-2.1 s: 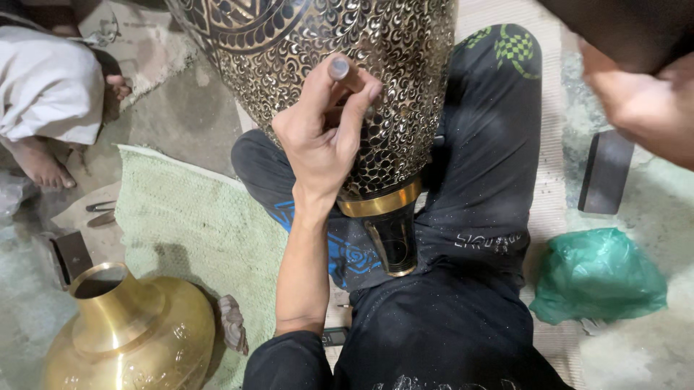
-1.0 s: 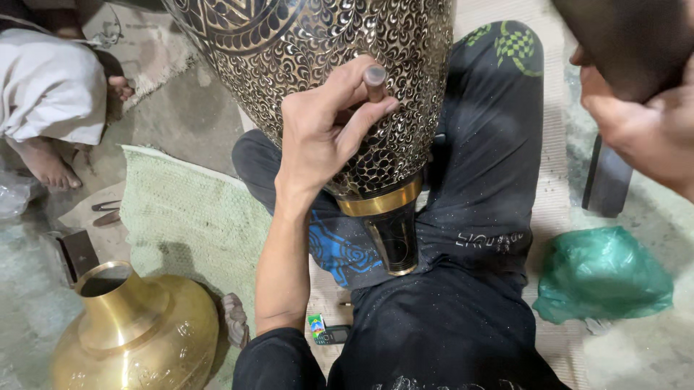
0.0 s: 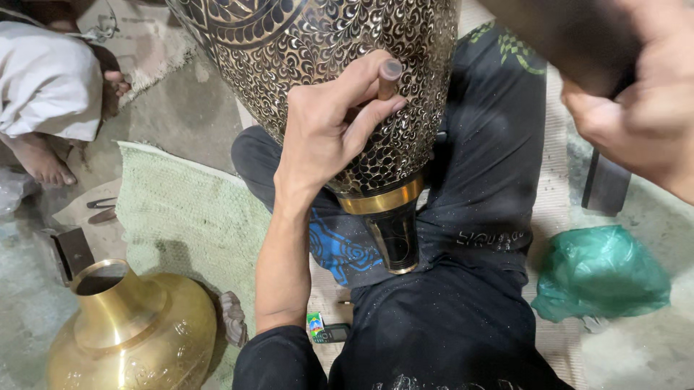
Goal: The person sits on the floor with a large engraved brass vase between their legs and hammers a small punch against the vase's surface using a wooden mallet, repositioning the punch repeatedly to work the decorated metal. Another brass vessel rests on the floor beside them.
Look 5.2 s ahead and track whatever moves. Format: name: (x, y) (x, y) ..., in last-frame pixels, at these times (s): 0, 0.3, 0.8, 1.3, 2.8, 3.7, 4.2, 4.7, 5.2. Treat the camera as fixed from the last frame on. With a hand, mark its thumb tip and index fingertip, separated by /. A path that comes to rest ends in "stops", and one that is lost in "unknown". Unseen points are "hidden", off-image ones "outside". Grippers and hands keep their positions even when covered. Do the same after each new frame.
small orange metal punch: (388, 79) (390, 80) (392, 78) (367, 73) (358, 109) (367, 106) (371, 105) (371, 112) (357, 108)
dark wooden mallet stick: (569, 38) (473, 37) (522, 32) (525, 24) (477, 64) (459, 65) (522, 40) (459, 74) (476, 39)
left hand: (398, 100)/(390, 63) (398, 101)/(393, 63) (400, 99)/(396, 62) (383, 90)/(368, 52) (382, 110)/(367, 107) (385, 115)/(372, 105) (384, 113)/(370, 103) (386, 116)/(374, 110) (374, 109)/(362, 101)
right hand: (570, 76)/(546, 20) (575, 72)/(555, 19) (573, 64)/(554, 15) (594, 59)/(574, 6) (608, 71)/(588, 19) (596, 78)/(554, 29) (589, 87)/(556, 32) (597, 88)/(546, 37) (602, 78)/(575, 33)

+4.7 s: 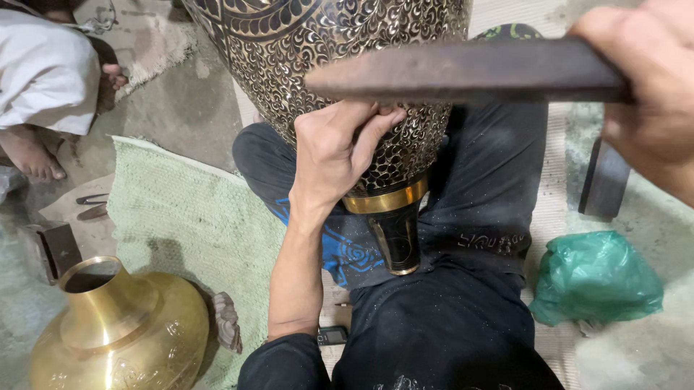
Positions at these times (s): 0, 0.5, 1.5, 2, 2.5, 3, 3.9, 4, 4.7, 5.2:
small orange metal punch: (384, 108) (370, 103) (419, 113) (421, 108) (422, 109) (423, 111) (421, 112) (424, 109) (422, 92) (426, 99)
dark wooden mallet stick: (472, 73) (487, 40) (530, 100) (553, 128) (578, 144) (568, 150) (524, 152) (540, 148) (583, 134) (608, 141)
left hand: (398, 112)/(387, 106) (387, 104)/(376, 96) (409, 139)/(419, 110) (410, 136)/(434, 96) (411, 137)/(434, 97) (411, 138)/(430, 102) (406, 135)/(415, 99) (406, 135)/(415, 100) (412, 123)/(430, 81) (410, 126)/(435, 90)
right hand: (607, 89)/(561, 37) (610, 81)/(586, 36) (549, 163)/(566, 120) (571, 181)/(590, 155) (549, 191)/(579, 161) (554, 194)/(579, 172) (548, 195)/(575, 170) (551, 196)/(570, 172) (552, 203)/(586, 180) (550, 195)/(584, 157)

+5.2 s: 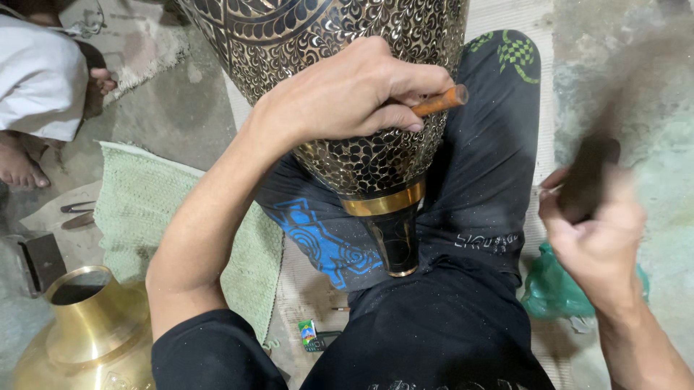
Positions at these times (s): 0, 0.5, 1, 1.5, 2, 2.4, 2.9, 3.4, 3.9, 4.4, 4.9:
small orange metal punch: (439, 102) (345, 106) (343, 107) (341, 108) (344, 103) (347, 99) (354, 102) (354, 95) (416, 62) (411, 70) (416, 64)
dark wooden mallet stick: (607, 141) (509, 93) (486, 84) (499, 59) (443, 72) (435, 49) (455, 50) (463, 29) (524, 49) (535, 70) (587, 59)
left hand: (423, 128)/(447, 93) (377, 108)/(362, 87) (372, 109)/(362, 99) (374, 105)/(360, 91) (364, 107)/(356, 106) (364, 102)/(357, 99) (373, 103)/(363, 101) (366, 100)/(356, 82) (417, 93)/(416, 48) (418, 94)/(414, 61) (415, 94)/(424, 47)
right hand: (553, 193)/(586, 156) (557, 149)/(561, 96) (629, 72)/(594, 30) (621, 73)/(590, 22) (612, 58)/(572, 23) (596, 56)/(566, 14) (572, 38)/(553, 0) (609, 45)/(586, 13) (585, 110)/(589, 63) (610, 121)/(605, 87) (586, 122)/(594, 92)

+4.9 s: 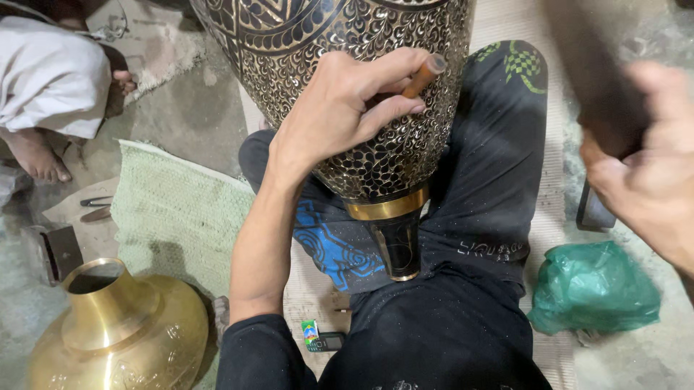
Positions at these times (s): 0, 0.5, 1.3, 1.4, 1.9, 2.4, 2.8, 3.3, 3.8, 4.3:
small orange metal punch: (424, 77) (426, 77) (424, 75) (420, 78) (372, 80) (359, 66) (429, 91) (440, 107) (433, 92) (438, 92)
dark wooden mallet stick: (594, 74) (565, 63) (602, 62) (517, 71) (619, 44) (521, 58) (498, 122) (600, 146) (497, 136) (563, 136)
left hand: (422, 105)/(432, 61) (421, 106)/(430, 61) (420, 105)/(429, 60) (419, 100)/(419, 67) (389, 92)/(375, 63) (382, 74)/(371, 43) (412, 120)/(444, 77) (416, 128)/(443, 99) (423, 120)/(438, 80) (422, 119)/(453, 78)
right hand: (593, 135)/(601, 106) (589, 127)/(605, 83) (593, 130)/(605, 84) (589, 129)/(593, 83) (599, 93)/(590, 34) (593, 110)/(591, 54) (507, 191)/(532, 141) (524, 182)/(556, 168) (502, 205)/(526, 160) (526, 189)/(562, 157)

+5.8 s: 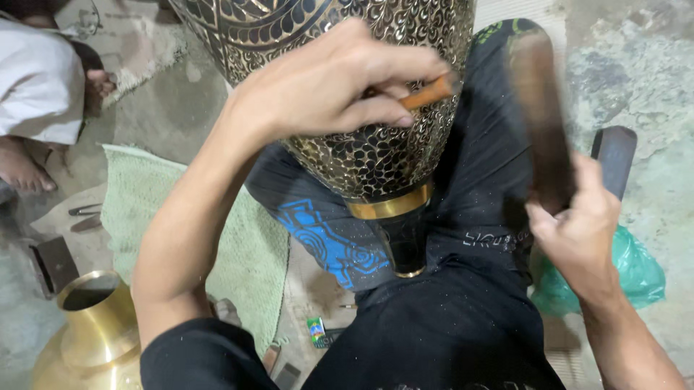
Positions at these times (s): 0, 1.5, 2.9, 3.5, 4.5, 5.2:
small orange metal punch: (428, 94) (425, 87) (419, 89) (402, 105) (401, 99) (400, 99)
dark wooden mallet stick: (541, 121) (578, 117) (534, 116) (620, 115) (571, 92) (543, 92)
left hand: (416, 126)/(442, 82) (410, 115)/(427, 71) (410, 120)/(424, 77) (395, 132)/(404, 94) (396, 125)/(397, 98) (397, 122)/(396, 98)
right hand: (537, 190)/(561, 153) (570, 162)/(604, 140) (586, 170)/(594, 136) (601, 153)/(607, 153) (607, 146)/(607, 124) (612, 136)/(600, 106)

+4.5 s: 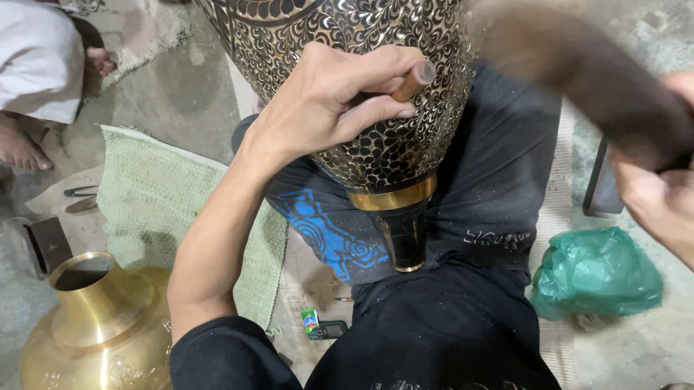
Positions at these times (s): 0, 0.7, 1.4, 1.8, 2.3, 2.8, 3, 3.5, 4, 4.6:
small orange metal punch: (414, 82) (413, 82) (416, 80) (412, 86) (385, 103) (377, 104) (381, 105) (383, 101) stops
dark wooden mallet stick: (586, 87) (557, 85) (629, 86) (554, 94) (550, 78) (534, 71) (532, 62) (525, 72) (535, 66) (582, 53)
left hand: (407, 109)/(410, 81) (409, 107)/(410, 80) (401, 107)/(417, 68) (398, 109)/(414, 63) (391, 123)/(387, 92) (395, 120)/(388, 94) (392, 124)/(382, 97) (392, 119)/(383, 94) stops
right hand: (619, 143)/(621, 121) (625, 132)/(615, 101) (610, 133)/(613, 127) (629, 136)/(620, 107) (625, 130)/(612, 87) (633, 115)/(615, 71) (634, 113)/(616, 68) stops

